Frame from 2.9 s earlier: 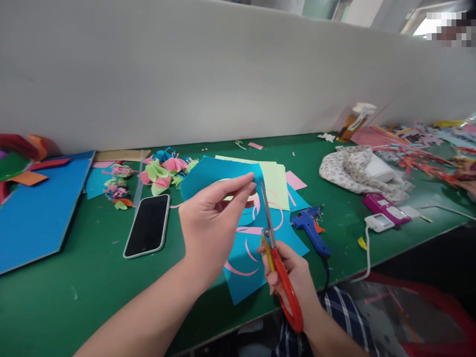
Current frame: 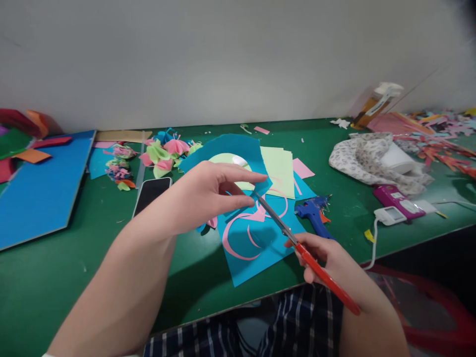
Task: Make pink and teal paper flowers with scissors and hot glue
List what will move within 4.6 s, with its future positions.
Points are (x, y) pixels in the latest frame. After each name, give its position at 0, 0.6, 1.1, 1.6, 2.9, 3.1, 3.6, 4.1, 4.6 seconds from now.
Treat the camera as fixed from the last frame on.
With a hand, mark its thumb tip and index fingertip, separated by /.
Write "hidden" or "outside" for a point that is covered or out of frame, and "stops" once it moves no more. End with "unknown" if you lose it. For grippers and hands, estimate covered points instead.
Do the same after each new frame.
red and yellow scissors: (302, 251) (300, 250) (300, 250) (300, 249) (298, 224) (283, 222) (262, 215) (261, 218) (259, 201)
teal paper sheet with curved cutout: (225, 152) (226, 152) (226, 152) (227, 152) (233, 196) (232, 197) (229, 196) (231, 197) (224, 195)
left hand: (254, 201)/(269, 180) (255, 200)/(268, 180) (255, 200)/(269, 180) (256, 201)/(269, 180) (252, 202)/(256, 180) (251, 196)/(253, 177) (244, 189)/(241, 175) (244, 179)/(241, 171) (223, 215)/(227, 210)
right hand: (297, 264)/(285, 251) (295, 259)/(286, 252) (294, 261)/(284, 251) (293, 261)/(285, 253) (289, 234)/(287, 232) (275, 226)/(282, 225) (249, 202)/(251, 200) (248, 199)/(247, 205) (238, 252)/(234, 253)

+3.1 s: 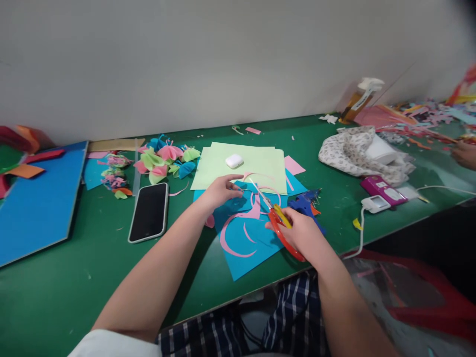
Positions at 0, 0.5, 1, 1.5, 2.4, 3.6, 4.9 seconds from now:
red and yellow scissors: (274, 217) (255, 211) (255, 213) (257, 192) stops
large curved pink paper scrap: (244, 216) (244, 216) (244, 216) (239, 216) (239, 198) stops
left hand: (245, 195)/(246, 177) (237, 189)/(233, 176) (236, 180)/(233, 173) (219, 216)/(223, 210) (206, 203)/(212, 186) (220, 247)/(216, 236) unknown
right hand: (268, 222)/(275, 220) (242, 202)/(245, 199) (241, 199)/(241, 204) (235, 249)/(232, 250) (232, 221)/(230, 224) (239, 239)/(233, 226) (240, 221)/(236, 213)

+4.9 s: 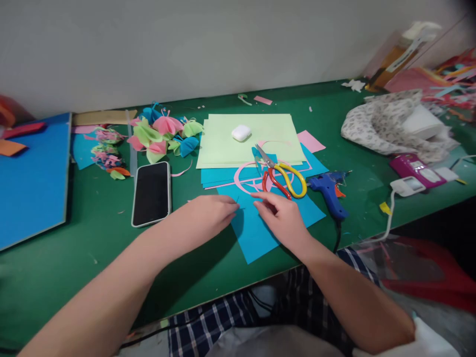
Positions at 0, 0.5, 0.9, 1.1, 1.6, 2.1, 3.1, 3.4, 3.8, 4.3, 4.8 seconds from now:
thin teal paper strip: hidden (247, 217) (259, 200) stops
right hand: (255, 205)/(249, 196) (246, 210)/(249, 212) (261, 198)/(263, 202) (267, 197)/(263, 199) (261, 203)/(258, 201) (257, 207)/(257, 203) (259, 203)/(258, 199) (263, 200)/(257, 199) (259, 203)/(257, 201) (260, 201)/(259, 200) (256, 205)/(258, 203)

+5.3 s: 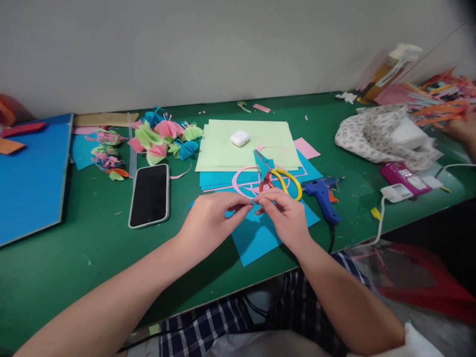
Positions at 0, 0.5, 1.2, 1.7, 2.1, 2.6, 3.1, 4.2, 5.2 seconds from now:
left hand: (249, 207)/(253, 207) (250, 207)/(254, 208) (248, 207)/(252, 206) (248, 208)/(251, 209) (247, 206)/(250, 205) (249, 207)/(252, 205) (249, 210)/(252, 209) (245, 203)/(249, 202) (241, 202)/(245, 198)
right hand: (260, 200)/(253, 202) (256, 205)/(255, 205) (255, 208)/(260, 207) (251, 216)/(257, 198) (256, 207)/(251, 198) (258, 206)/(258, 205) (257, 207)/(263, 209) (260, 204)/(255, 200) (252, 208)/(253, 211)

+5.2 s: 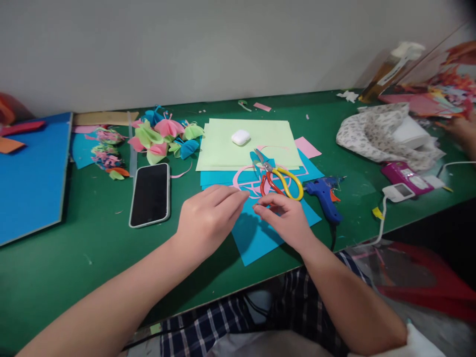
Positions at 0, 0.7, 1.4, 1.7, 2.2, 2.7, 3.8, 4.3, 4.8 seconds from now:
thin teal paper strip: (249, 195) (232, 201) hidden hidden hidden hidden (235, 202) stops
left hand: (242, 202)/(247, 198) (228, 200)/(228, 201) (237, 211)/(236, 215) (238, 214)/(235, 218) (241, 210)/(236, 213) (229, 216)/(238, 217) (217, 221)/(244, 209) (214, 221)/(234, 221) (214, 222)/(233, 218)
right hand: (253, 208)/(254, 211) (251, 214)/(251, 210) (251, 215)/(248, 214) (247, 214)/(250, 214) (248, 209)/(250, 210) (258, 221)/(246, 220) (256, 221)/(245, 218) (255, 223)/(243, 217) (252, 222)/(240, 217)

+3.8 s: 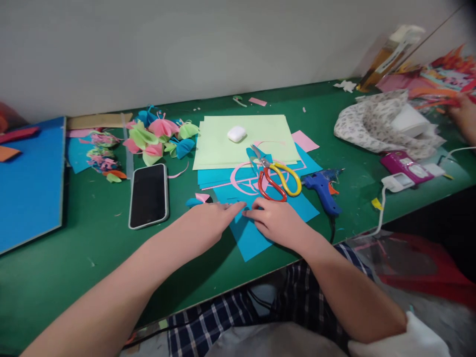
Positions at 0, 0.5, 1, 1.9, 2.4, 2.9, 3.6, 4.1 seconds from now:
thin teal paper strip: (245, 211) (237, 212) (237, 212) (247, 209) (248, 211) (254, 202) (252, 205) (250, 205)
left hand: (215, 219)/(242, 206) (212, 219)/(233, 218) (213, 220)/(232, 215) (244, 219)/(248, 221) (247, 221)/(248, 223) (252, 208)/(253, 207) (249, 207)/(252, 209) (247, 207)/(249, 207)
right hand: (255, 217)/(244, 214) (253, 219)/(241, 214) (251, 219)/(239, 214) (251, 206)/(246, 208) (249, 209)/(246, 211) (255, 200)/(255, 204) (253, 207)/(252, 204) (252, 209)/(248, 205)

